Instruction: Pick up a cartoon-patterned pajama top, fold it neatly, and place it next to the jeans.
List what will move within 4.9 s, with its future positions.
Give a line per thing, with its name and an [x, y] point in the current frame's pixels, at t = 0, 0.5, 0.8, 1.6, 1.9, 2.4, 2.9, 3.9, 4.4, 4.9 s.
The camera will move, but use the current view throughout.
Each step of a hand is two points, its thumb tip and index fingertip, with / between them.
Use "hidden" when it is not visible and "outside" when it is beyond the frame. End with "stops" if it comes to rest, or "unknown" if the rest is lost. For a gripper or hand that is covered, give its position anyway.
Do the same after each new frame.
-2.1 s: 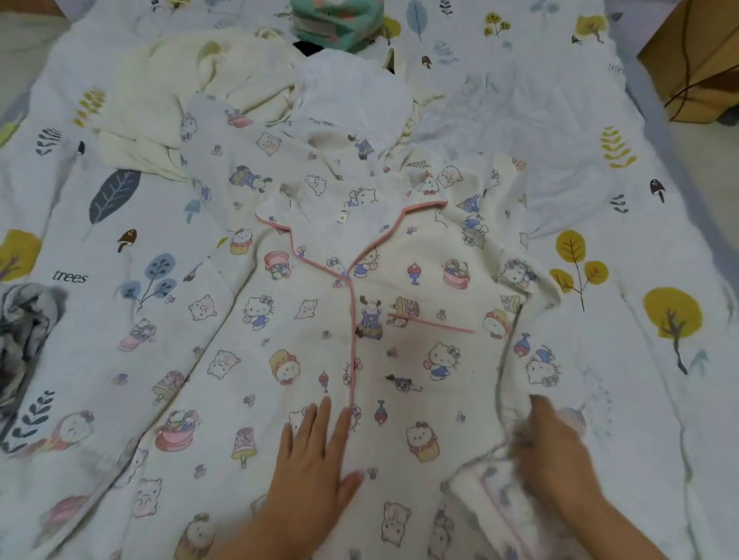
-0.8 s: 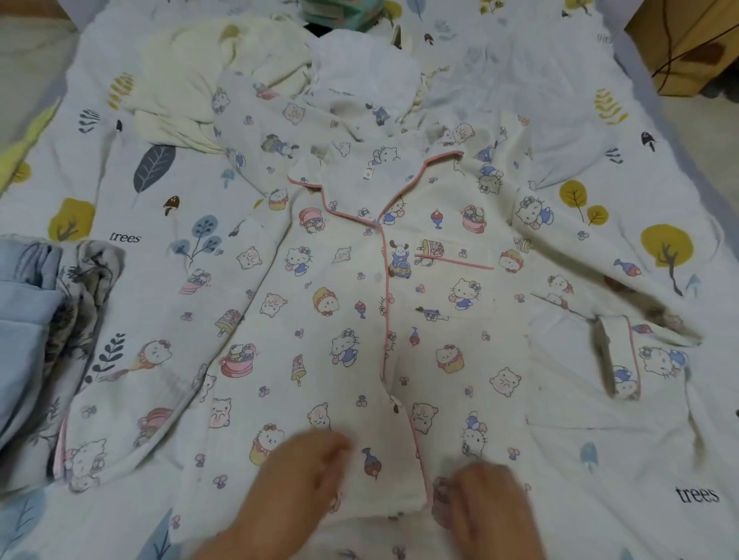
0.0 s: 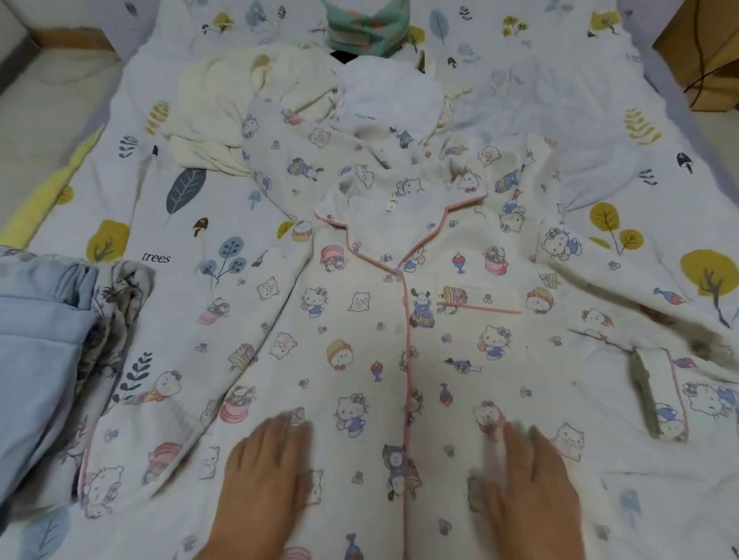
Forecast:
cartoon-patterned pajama top: [402, 381] [403, 367] [397, 360] [411, 355] [415, 353] [405, 358] [400, 361] [400, 366] [430, 326] [391, 354]
left hand: [294, 478]/[294, 437] [217, 381]/[196, 353] [170, 346]/[160, 361] [303, 331]/[304, 320] [287, 330]/[285, 310] [272, 313]/[270, 289] [301, 279]/[291, 253] [466, 349]/[470, 331] [508, 306]/[502, 298] [307, 357]/[284, 367]
right hand: [476, 493]/[499, 447] [369, 410]/[376, 386] [369, 360]/[366, 354] [449, 383]/[466, 376] [439, 401]/[448, 350] [458, 385]/[482, 359] [509, 426]/[508, 383] [664, 391]/[665, 383] [446, 358]/[442, 317] [519, 279]/[517, 265]

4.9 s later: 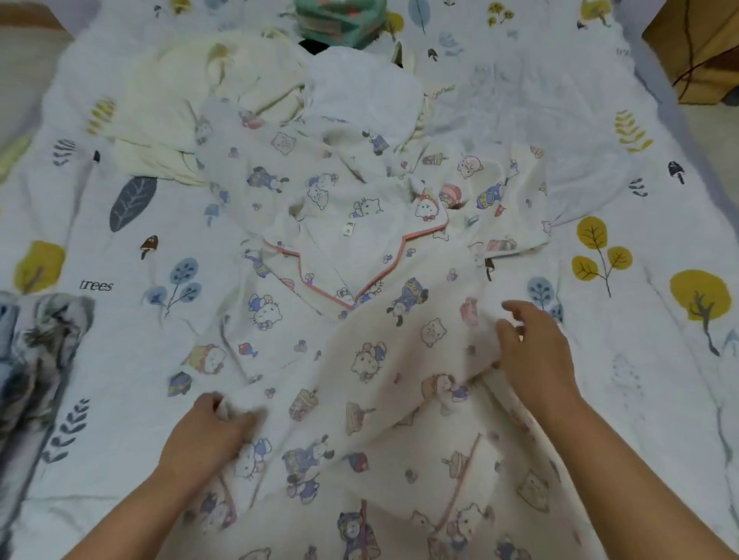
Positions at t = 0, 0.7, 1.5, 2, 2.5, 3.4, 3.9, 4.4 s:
cartoon-patterned pajama top: [358, 404] [359, 400] [357, 427] [355, 433] [347, 368] [367, 300] [360, 371] [357, 355]
left hand: [264, 408]/[238, 419] [256, 399]/[236, 368] outside/[194, 470] outside [154, 311]/[164, 318] [221, 313]/[204, 338] [207, 345]/[186, 347] [319, 356]/[304, 312]
right hand: [501, 317]/[499, 298] [476, 290]/[517, 251] [548, 528]/[500, 457] outside [560, 356]/[534, 341] [476, 315]/[491, 333] [496, 348]/[514, 351] [415, 342]/[443, 308]

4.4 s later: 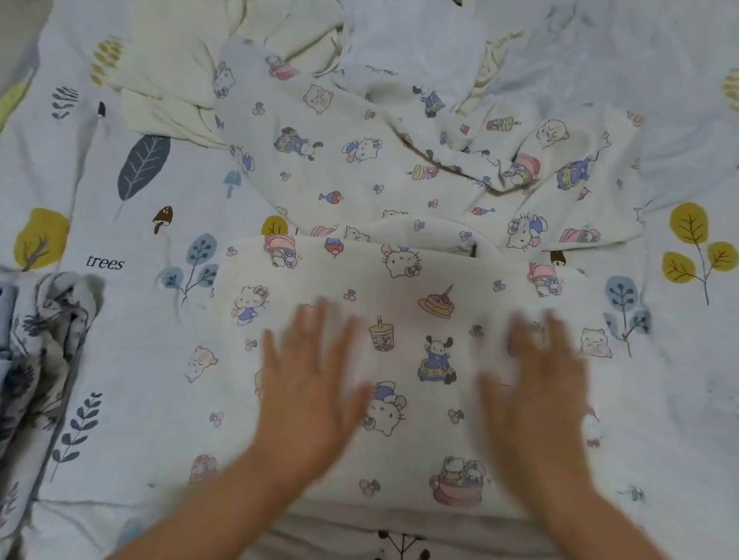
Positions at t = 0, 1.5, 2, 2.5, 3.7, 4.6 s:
cartoon-patterned pajama top: [410, 369] [382, 366] [292, 367] [295, 364] [303, 366] [116, 410]
left hand: [365, 368]/[345, 311] [401, 400]/[410, 362] [197, 349]/[228, 371] [218, 355]/[227, 357] [236, 379]/[209, 333] outside
right hand: [484, 360]/[516, 316] [484, 426]/[499, 416] [214, 540]/[231, 468] [293, 446]/[333, 380] [328, 383]/[373, 337] [4, 483]/[23, 334]

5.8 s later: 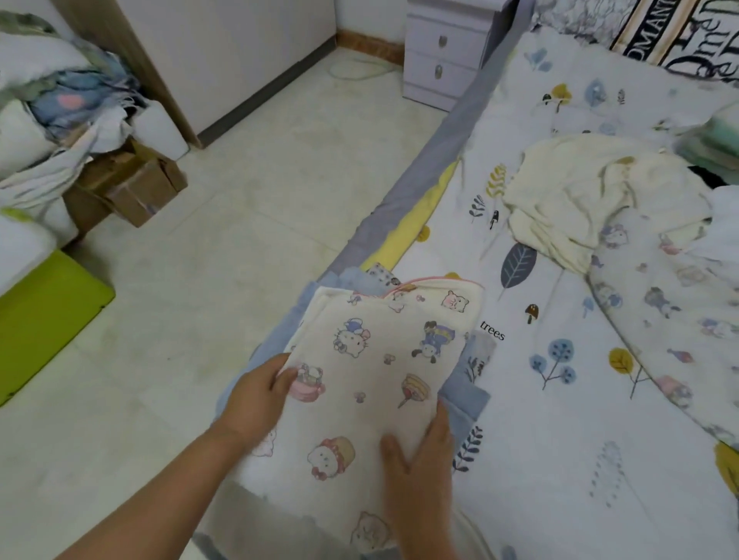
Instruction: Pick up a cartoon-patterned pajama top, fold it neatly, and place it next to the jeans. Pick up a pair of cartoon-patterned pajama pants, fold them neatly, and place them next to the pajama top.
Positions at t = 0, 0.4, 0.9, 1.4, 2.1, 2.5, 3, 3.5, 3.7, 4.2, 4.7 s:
cartoon-patterned pajama top: [360, 404] [358, 407] [362, 404] [440, 299] stops
cartoon-patterned pajama pants: [676, 323] [676, 323] [676, 323] [676, 323] [676, 323] [666, 359] [631, 368] [714, 391] outside outside outside
left hand: [292, 367]/[304, 361] [342, 402]/[335, 355] [341, 393]/[336, 357] [457, 401]/[457, 390] outside outside outside outside unknown
right hand: [383, 435]/[435, 392] [358, 440]/[394, 405] [373, 431]/[388, 391] [562, 488]/[539, 461] outside outside outside outside unknown

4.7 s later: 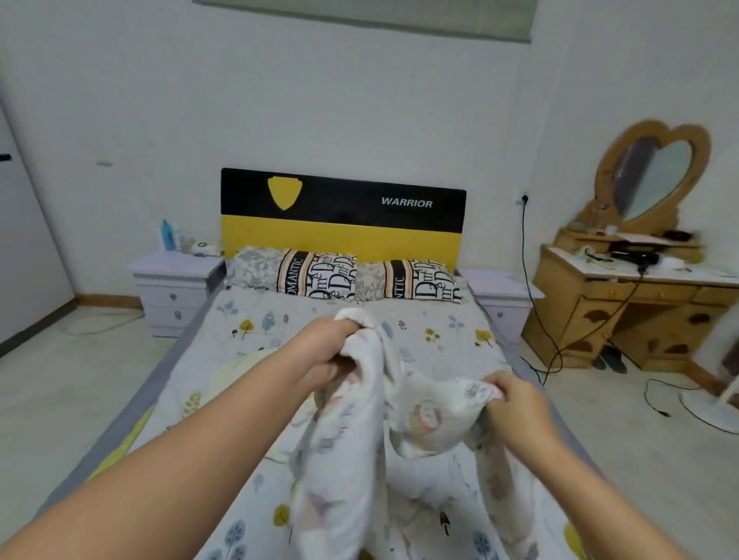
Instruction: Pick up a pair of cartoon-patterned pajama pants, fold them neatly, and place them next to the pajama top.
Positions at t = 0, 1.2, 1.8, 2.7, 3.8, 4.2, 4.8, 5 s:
cartoon-patterned pajama pants: [381, 433] [386, 466] [381, 467] [441, 383] outside outside outside outside
left hand: [363, 334]/[370, 330] [371, 312]/[362, 321] [304, 340]/[312, 318] [272, 26]/[295, 78] [511, 471]/[504, 475] [503, 514]/[495, 491] [435, 495]/[436, 503] [450, 498]/[447, 484]
right hand: [492, 400]/[472, 394] [421, 338]/[402, 388] [502, 418]/[499, 412] outside outside outside [551, 530]/[559, 529] [562, 525]/[572, 508]

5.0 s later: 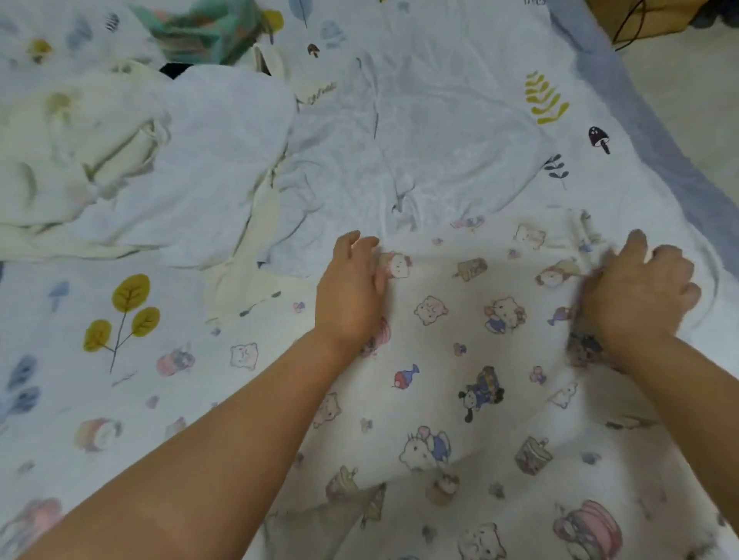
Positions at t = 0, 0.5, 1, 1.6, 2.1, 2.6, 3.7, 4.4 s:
cartoon-patterned pajama pants: [433, 427] [354, 419] [286, 384] [362, 421] [354, 461] [292, 488] [262, 478] [274, 477]
left hand: [375, 269]/[374, 245] [100, 413]/[108, 378] [17, 365]/[17, 347] [70, 436]/[41, 405] outside outside outside outside
right hand: [607, 277]/[639, 245] [372, 331]/[367, 292] [293, 274]/[297, 261] [292, 446]/[297, 421] outside [255, 391]/[247, 430] outside [439, 521]/[440, 451]

